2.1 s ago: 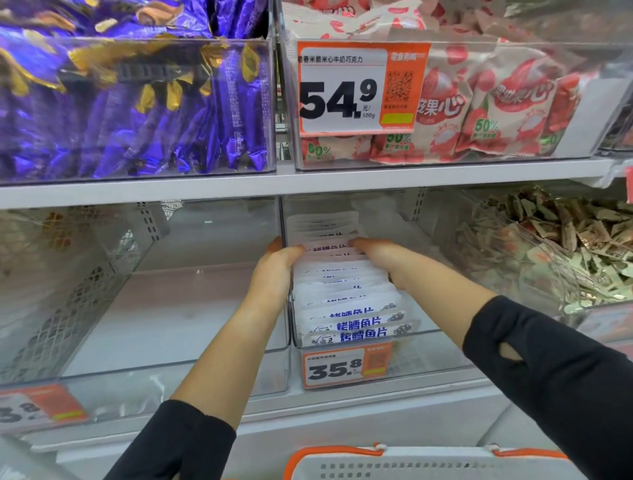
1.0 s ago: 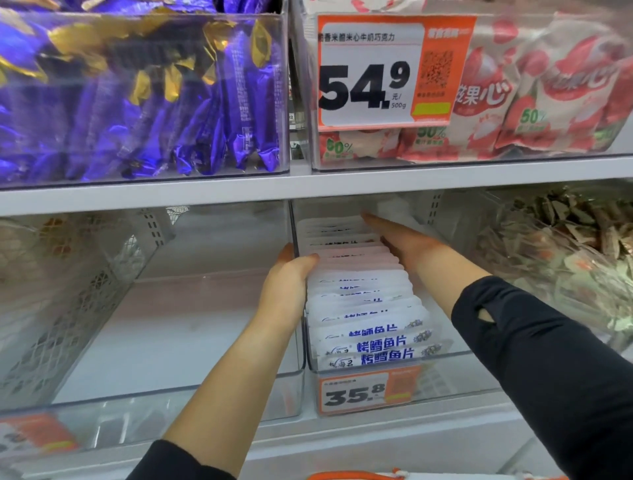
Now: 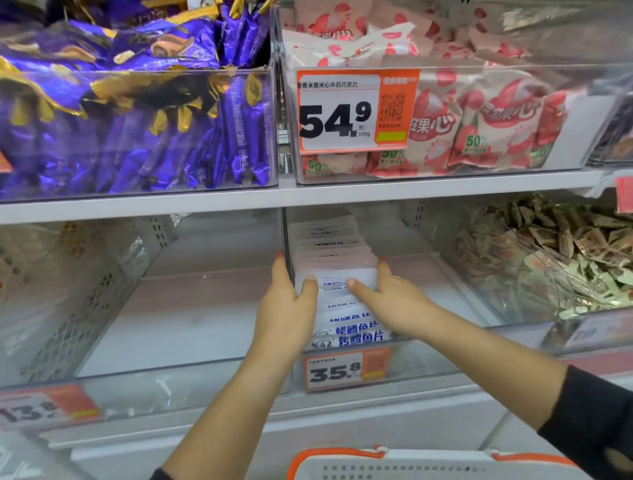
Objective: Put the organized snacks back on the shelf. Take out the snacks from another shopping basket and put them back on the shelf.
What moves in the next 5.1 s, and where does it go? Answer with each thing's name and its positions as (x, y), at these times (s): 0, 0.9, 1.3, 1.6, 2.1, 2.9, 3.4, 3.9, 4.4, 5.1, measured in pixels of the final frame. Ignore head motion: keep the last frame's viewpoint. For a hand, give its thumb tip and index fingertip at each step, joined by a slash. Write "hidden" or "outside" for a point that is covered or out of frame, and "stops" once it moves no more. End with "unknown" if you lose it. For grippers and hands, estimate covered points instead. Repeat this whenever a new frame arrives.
empty white basket with orange handles: (435, 468) outside outside outside outside outside outside stops
left hand: (312, 271)/(292, 244) outside outside outside outside outside outside outside outside outside
right hand: (346, 276)/(376, 253) outside outside outside outside outside outside outside outside outside

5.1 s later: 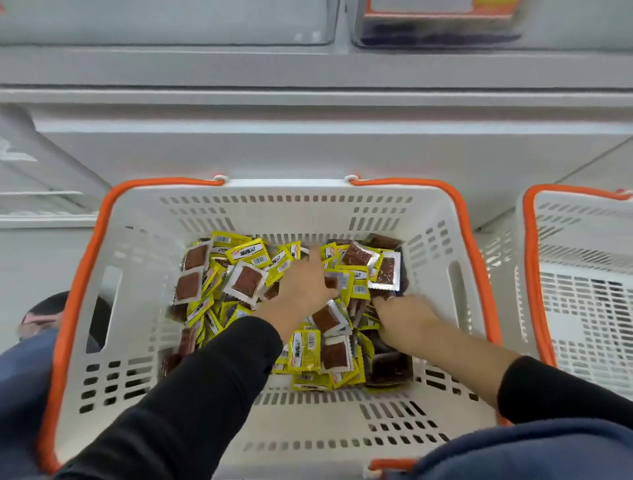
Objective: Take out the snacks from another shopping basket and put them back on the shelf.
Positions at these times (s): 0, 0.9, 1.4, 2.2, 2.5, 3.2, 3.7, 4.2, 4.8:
bunch of brown and yellow snack packets: hidden (353, 222) (306, 255) (320, 305) (318, 303) (293, 281) (288, 287) (290, 285) (304, 267)
left hand: (336, 287)/(315, 244) (321, 182)/(337, 181) (277, 219)/(294, 224) (243, 278)/(245, 286) (279, 292)/(279, 297) (278, 275)/(279, 266) (198, 269)/(181, 244) (206, 251)/(182, 232) (252, 232)/(239, 237)
right hand: (387, 322)/(382, 308) (370, 218)/(339, 212) (300, 261)/(305, 251) (318, 304)/(330, 296) (316, 302)/(319, 295) (309, 285)/(306, 264) (286, 278)/(300, 271) (291, 277)/(300, 268) (303, 258)/(317, 252)

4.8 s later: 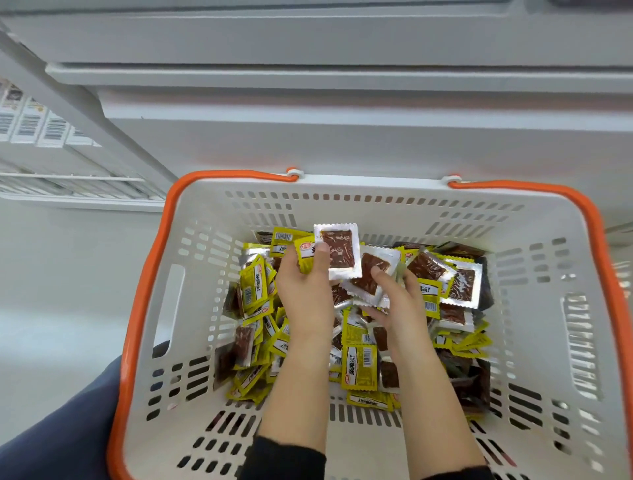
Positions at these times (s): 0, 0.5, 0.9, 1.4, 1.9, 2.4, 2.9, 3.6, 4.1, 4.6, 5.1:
bunch of brown and yellow snack packets: (372, 275) (354, 281) (381, 271) (360, 265) (357, 264) (372, 233) hidden outside outside outside outside
left hand: (324, 237)/(304, 238) (340, 257)/(326, 232) (358, 255)/(369, 244) (340, 248)/(345, 245) (341, 256)/(350, 252) (352, 227)/(373, 211) unknown
right hand: (374, 267)/(386, 258) (352, 276)/(354, 260) (378, 262)/(380, 252) (389, 256)/(385, 242) (379, 259)/(369, 242) (385, 203)/(381, 205) unknown

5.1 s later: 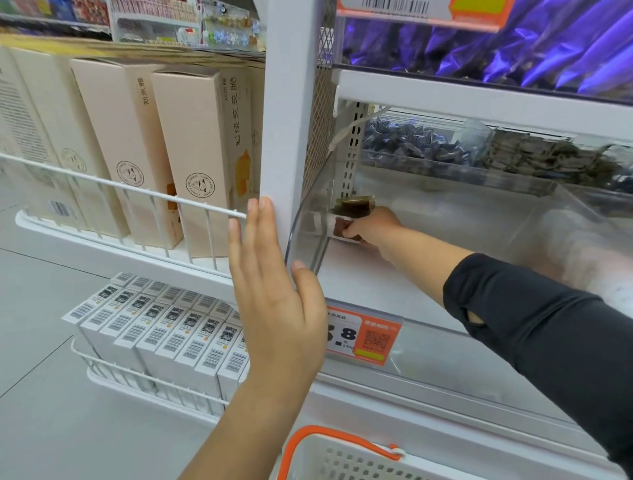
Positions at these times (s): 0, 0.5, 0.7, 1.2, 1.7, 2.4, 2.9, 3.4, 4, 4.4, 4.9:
bunch of brown and yellow snack packets: (351, 218) (349, 222) (352, 220) (349, 218) (348, 223) (348, 222) (350, 224) (338, 244) stops
clear plastic bin with 13.8 price tag: (460, 277) (460, 277) (460, 277) (460, 277) (460, 277) (460, 277) (460, 277) (458, 285) (445, 300) (409, 372) (409, 372)
left hand: (291, 265)/(259, 200) (291, 265)/(259, 200) (292, 264)/(260, 199) (290, 265)/(259, 200) (291, 264)/(261, 200) (288, 263)/(261, 198) (299, 258)/(263, 197) (377, 344)/(366, 330) (389, 373)/(380, 348) outside/(518, 476) outside
right hand: (344, 229)/(362, 221) (337, 220)/(363, 219) (345, 231)/(363, 227) (343, 213)/(360, 222) (334, 222)/(363, 216) (338, 222)/(357, 226) (359, 232)/(377, 227) (526, 382)/(533, 370) (601, 423)/(579, 403) outside outside

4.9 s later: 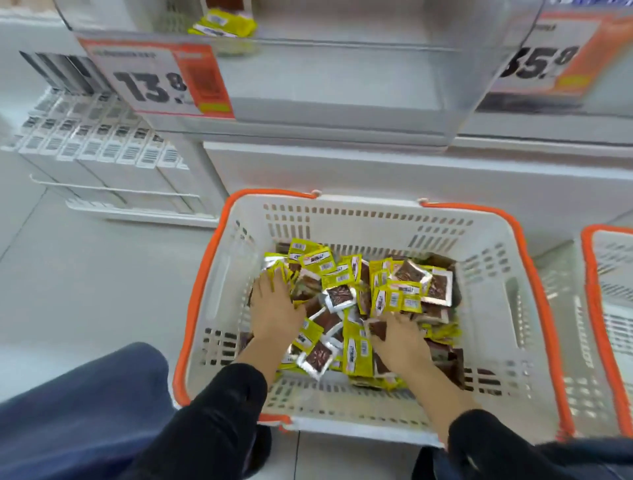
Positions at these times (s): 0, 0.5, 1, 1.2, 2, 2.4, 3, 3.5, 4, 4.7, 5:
bunch of brown and yellow snack packets: hidden (277, 273) (330, 279) (341, 276) (330, 269) (347, 267) (352, 265) (355, 274) (382, 293) (376, 296) (352, 272)
left hand: (303, 299)/(275, 266) (283, 276)/(273, 266) (328, 260)/(329, 267) (324, 263)/(324, 261) (327, 261)/(326, 258) (335, 241)/(339, 247) (325, 243)/(335, 244) (348, 247)/(359, 257) (311, 280)/(299, 273) (305, 266)/(304, 269) (344, 254)/(330, 249)
right hand: (369, 329)/(377, 313) (333, 298)/(332, 297) (339, 283)/(341, 275) (352, 275)/(356, 269) (350, 272)/(337, 253) (343, 270)/(342, 261) (355, 272)/(353, 258) (344, 281)/(344, 268) (374, 286)/(385, 284) (369, 285)/(381, 277) (363, 273)/(363, 263)

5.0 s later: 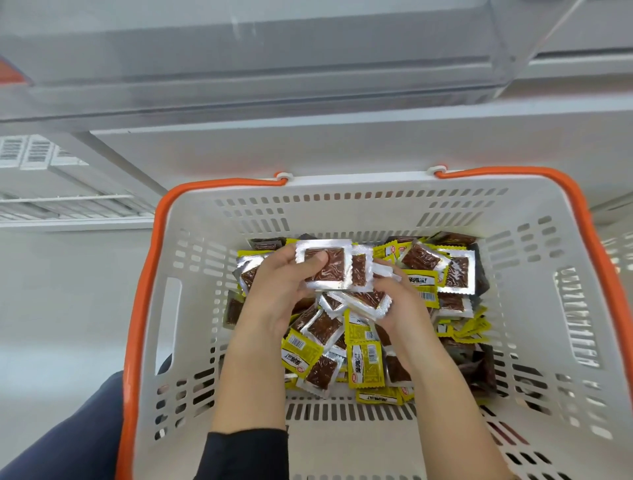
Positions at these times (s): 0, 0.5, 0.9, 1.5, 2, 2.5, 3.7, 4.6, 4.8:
bunch of brown and yellow snack packets: (348, 276) (344, 252) hidden outside outside outside outside outside outside
clear plastic bin with 13.8 price tag: (257, 54) (257, 54) (257, 54) outside outside outside hidden hidden hidden
left hand: (334, 257)/(317, 244) (337, 226)/(338, 202) unknown
right hand: (363, 278)/(361, 260) (324, 245)/(335, 219) unknown

